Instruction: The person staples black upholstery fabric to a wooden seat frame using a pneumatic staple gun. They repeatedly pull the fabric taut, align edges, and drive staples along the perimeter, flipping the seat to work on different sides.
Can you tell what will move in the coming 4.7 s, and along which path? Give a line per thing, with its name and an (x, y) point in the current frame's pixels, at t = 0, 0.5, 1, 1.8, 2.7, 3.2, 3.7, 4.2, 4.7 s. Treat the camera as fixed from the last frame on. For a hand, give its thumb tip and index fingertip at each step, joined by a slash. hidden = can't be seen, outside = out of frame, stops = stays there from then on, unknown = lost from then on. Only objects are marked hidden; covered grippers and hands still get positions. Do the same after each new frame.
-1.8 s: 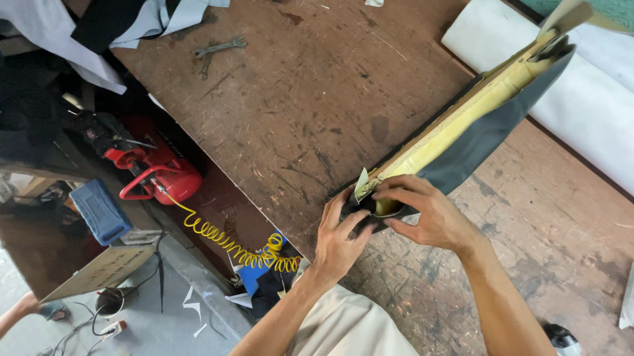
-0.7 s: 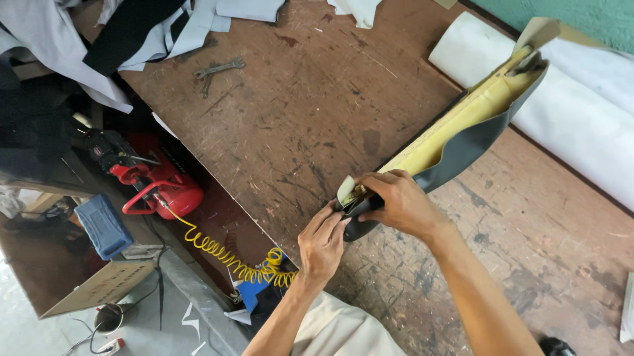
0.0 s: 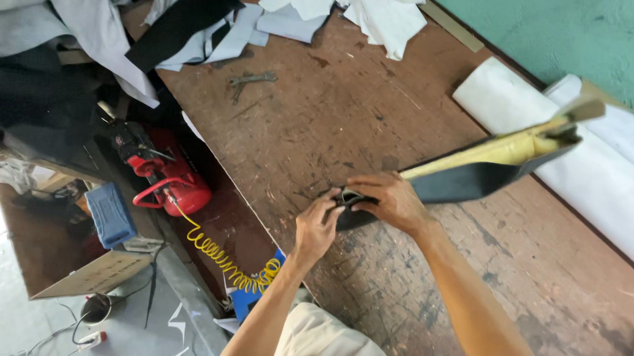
black upholstered seat panel with plywood back: (461, 173) (452, 178) (462, 190) (428, 249) (452, 199) (459, 224) (461, 227) (462, 218) (452, 254)
left hand: (340, 208)/(334, 205) (350, 212)/(350, 195) (403, 228)/(407, 215) (345, 275)/(351, 266) (376, 249)/(383, 233) (382, 268)/(381, 246) (371, 247)/(372, 235) (385, 238)/(383, 228) (376, 294)/(383, 287)
right hand: (356, 208)/(353, 188) (426, 194)/(420, 163) (443, 221)/(431, 194) (365, 273)/(368, 270) (407, 261)/(411, 255) (410, 261)/(406, 250) (404, 244)/(400, 232) (403, 236)/(400, 225) (403, 304)/(402, 294)

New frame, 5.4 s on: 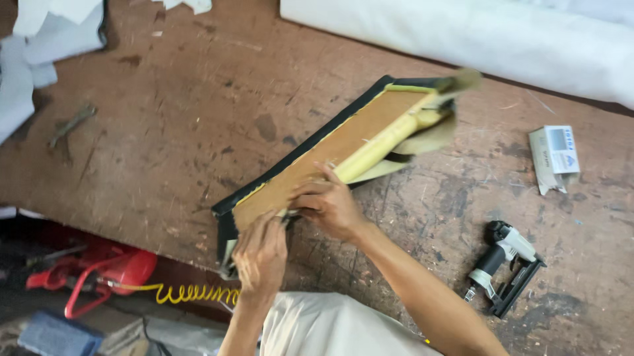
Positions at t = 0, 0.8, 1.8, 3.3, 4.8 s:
black upholstered seat panel with plywood back: (335, 163) (327, 149) (328, 146) (307, 125) (347, 184)
left hand: (280, 224)/(278, 216) (255, 192)/(248, 185) (268, 197)/(260, 199) (235, 158)/(227, 154) (313, 255)/(309, 251)
right hand: (301, 216)/(293, 209) (299, 194)/(287, 182) (278, 191)/(268, 176) (252, 152)/(245, 142) (331, 245)/(335, 234)

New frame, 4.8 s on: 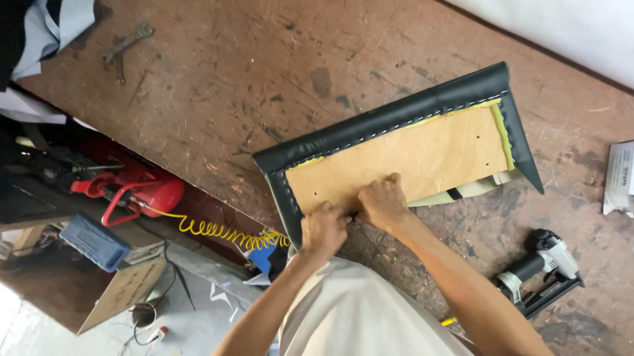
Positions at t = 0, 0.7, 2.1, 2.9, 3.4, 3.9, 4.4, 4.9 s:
pneumatic staple gun: (541, 270) (541, 270) (546, 271) (377, 256) (369, 252) stops
left hand: (345, 221)/(342, 216) (344, 212)/(334, 203) (344, 211)/(333, 195) (350, 215)/(342, 201) (350, 219)/(344, 207) (348, 226)/(345, 221) stops
right hand: (364, 216)/(371, 206) (354, 215)/(365, 201) (518, 252)/(577, 270) (374, 279)/(384, 256) (368, 272)/(376, 244) (370, 272)/(377, 243) (369, 270)/(376, 240) (368, 269)/(374, 257)

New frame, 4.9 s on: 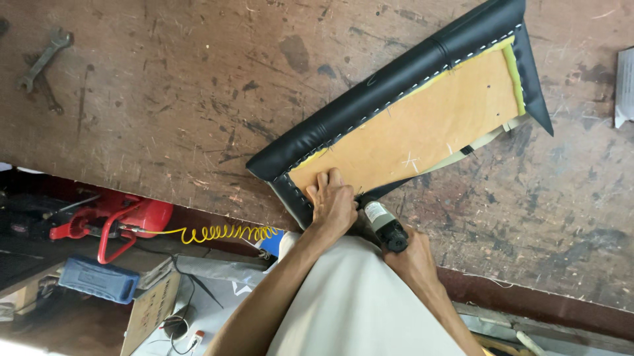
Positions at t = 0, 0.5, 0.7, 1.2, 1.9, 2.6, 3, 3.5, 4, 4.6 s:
black upholstered seat panel with plywood back: (401, 125) (403, 124) (390, 127) (379, 121) (390, 135) (390, 116) (391, 122) (393, 126) (372, 160) (364, 175)
pneumatic staple gun: (384, 225) (486, 221) (548, 211) (554, 188) (585, 198) stops
left hand: (352, 204)/(351, 201) (356, 206)/(353, 194) (387, 191)/(389, 169) (408, 162)/(414, 158) (391, 178)/(393, 171) (435, 144)/(443, 136) (431, 140)/(438, 140) (448, 152)/(446, 144) (419, 205)/(414, 202) (412, 217)/(410, 199)
right hand: (388, 243)/(390, 228) (469, 235)/(481, 233) (526, 209)/(558, 208) (523, 182)/(566, 172) (464, 176)/(462, 168) (458, 146)/(462, 125) (466, 139)/(466, 128) (456, 151)/(461, 138) (432, 208)/(433, 200) (428, 206)/(428, 204)

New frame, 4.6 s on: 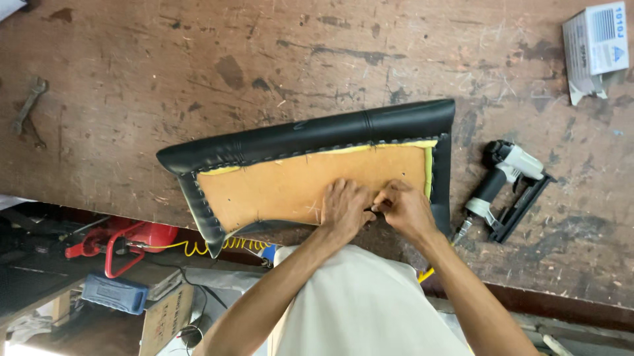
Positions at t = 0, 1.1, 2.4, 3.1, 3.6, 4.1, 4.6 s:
black upholstered seat panel with plywood back: (315, 178) (316, 178) (319, 176) (317, 172) (307, 135) (290, 70) (293, 69)
pneumatic staple gun: (508, 186) (506, 254) (395, 254) (528, 227) (490, 219) (504, 196) (507, 186)
left hand: (371, 216)/(365, 198) (374, 204)/(363, 195) (377, 202)/(368, 193) (330, 218)/(327, 215) (305, 139)/(296, 134) (284, 26)/(283, 15) (286, 18)/(270, 24)
right hand: (379, 204)/(378, 202) (479, 252)/(492, 247) (386, 274)/(394, 264) (514, 229)/(545, 228) (461, 202)/(501, 201) (475, 170)/(524, 178) (488, 177)/(525, 175)

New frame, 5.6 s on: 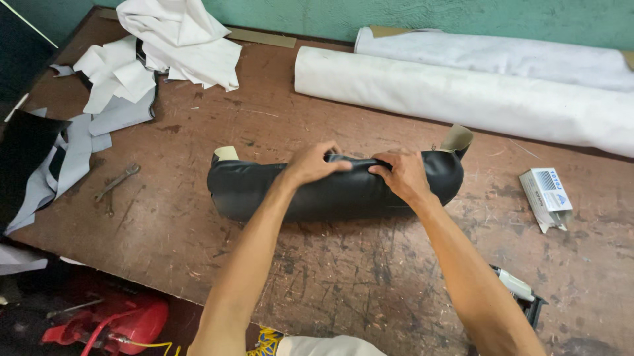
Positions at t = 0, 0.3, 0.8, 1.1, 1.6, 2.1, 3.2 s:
black upholstered seat panel with plywood back: (335, 186) (336, 187) (332, 194) (344, 231) (340, 250) (337, 221) (345, 219)
left hand: (350, 169)/(341, 156) (355, 175)/(339, 162) (353, 188)/(340, 166) (356, 257)/(345, 238) (343, 291)/(345, 272) (409, 244)/(412, 215) (446, 233)/(449, 216)
right hand: (369, 167)/(374, 156) (370, 170)/(377, 160) (408, 176)/(423, 157) (449, 260)/(466, 225) (455, 303)/(454, 278) (446, 226)/(455, 216) (447, 207)/(443, 195)

